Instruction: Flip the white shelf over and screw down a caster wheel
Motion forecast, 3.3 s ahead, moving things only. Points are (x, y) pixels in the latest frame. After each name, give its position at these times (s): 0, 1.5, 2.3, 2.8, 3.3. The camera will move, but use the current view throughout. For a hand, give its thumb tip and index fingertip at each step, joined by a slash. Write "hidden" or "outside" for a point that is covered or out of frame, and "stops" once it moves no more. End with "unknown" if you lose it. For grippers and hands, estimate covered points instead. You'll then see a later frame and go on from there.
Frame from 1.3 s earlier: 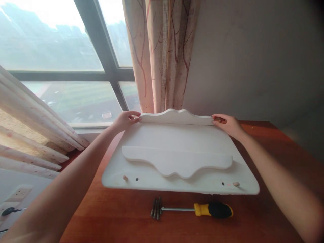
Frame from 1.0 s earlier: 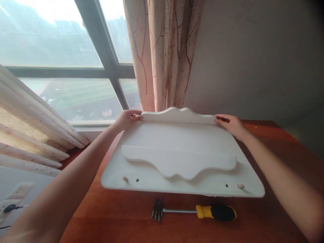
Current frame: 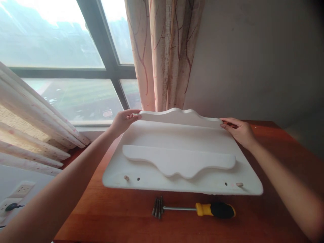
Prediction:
white scalloped trim piece: (181, 118) (181, 136) (180, 137) stops
left hand: (141, 117)/(141, 114) (137, 135)/(138, 129) (130, 132)/(132, 128) (129, 133)/(131, 129) (121, 137)/(123, 131)
right hand: (221, 125)/(219, 121) (225, 139)/(220, 136) (230, 137)/(225, 132) (230, 136)/(223, 134) (234, 141)/(230, 133)

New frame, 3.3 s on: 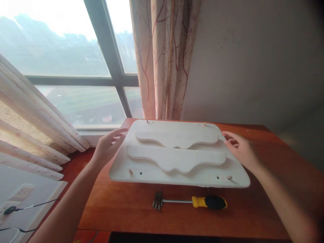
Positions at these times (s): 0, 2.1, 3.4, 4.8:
white shelf board: (177, 149) (177, 149) (153, 132) (152, 132)
left hand: (126, 137)/(127, 132) (116, 184)/(117, 174) unknown
right hand: (226, 141)/(222, 134) (259, 187)/(253, 174) (198, 157)/(198, 149) (211, 205)/(202, 201)

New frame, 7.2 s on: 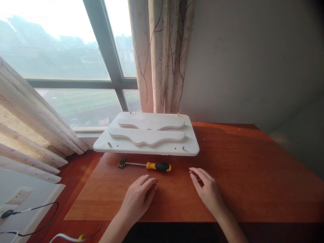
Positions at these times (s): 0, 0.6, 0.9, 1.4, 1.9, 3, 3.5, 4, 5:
left hand: (153, 185)/(157, 185) (162, 184)/(166, 186) (162, 184)/(166, 186) (160, 185)/(166, 187) (160, 186)/(165, 189) unknown
right hand: (192, 176)/(188, 171) (185, 182)/(181, 182) (185, 182)/(180, 181) (190, 184)/(185, 179) (207, 193)/(204, 187) unknown

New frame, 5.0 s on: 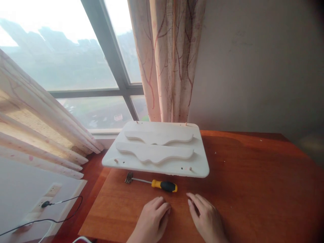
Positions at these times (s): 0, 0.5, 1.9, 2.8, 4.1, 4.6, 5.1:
left hand: (165, 209)/(171, 213) (164, 207)/(170, 212) (166, 208)/(170, 211) (165, 208)/(170, 212) (164, 207)/(170, 212) (165, 209)/(170, 213) (131, 185)/(133, 180)
right hand: (192, 200)/(187, 195) (193, 199)/(187, 195) (196, 196)/(191, 193) (195, 196)/(190, 193) (195, 195)/(190, 192) (195, 195)/(190, 192) (179, 196)/(173, 188)

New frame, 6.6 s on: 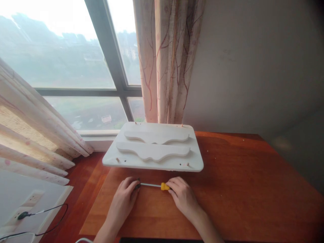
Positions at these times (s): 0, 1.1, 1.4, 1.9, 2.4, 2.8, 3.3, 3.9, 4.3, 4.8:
white shelf board: (155, 144) (155, 144) (155, 144) (163, 148) (170, 156) (176, 160) stops
white scalloped trim piece: (156, 137) (156, 137) (156, 137) (156, 137) (156, 137) (156, 137) (156, 137) (156, 137) (181, 151) (181, 144)
yellow and black screwdriver: (165, 186) (188, 206) stops
bunch of dark screws: (138, 185) (154, 202) stops
left hand: (137, 186)/(140, 184) (134, 182)/(137, 175) (118, 161)/(118, 157) (127, 167)/(128, 166) (130, 178)/(131, 175) (137, 183)/(138, 179) (137, 185)/(138, 182) (140, 159)/(140, 156) (145, 151)/(145, 146) (146, 145)/(145, 143)
right hand: (172, 190)/(165, 187) (196, 178)/(192, 174) (188, 163)/(187, 165) (202, 168)/(200, 171) (212, 184)/(211, 186) (221, 188)/(220, 189) (222, 191)/(221, 191) (218, 160)/(216, 157) (207, 155)/(206, 148) (208, 149)/(206, 144)

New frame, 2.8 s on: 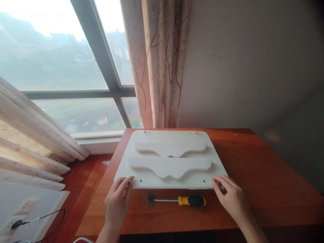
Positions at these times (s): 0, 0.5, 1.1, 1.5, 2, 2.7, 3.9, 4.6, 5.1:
white scalloped trim piece: (171, 148) (171, 148) (171, 148) (172, 147) (172, 140) (170, 129) stops
left hand: (132, 182)/(133, 178) (132, 184)/(133, 181) (134, 158)/(135, 156) (140, 150)/(140, 146) (140, 145)/(140, 142) (142, 133)/(143, 131) (145, 131)/(144, 129) stops
right hand: (214, 182)/(213, 182) (215, 184)/(214, 184) (211, 155)/(209, 152) (201, 151)/(199, 144) (201, 145)/(199, 141) (201, 135)/(198, 132) (198, 132)/(195, 130) stops

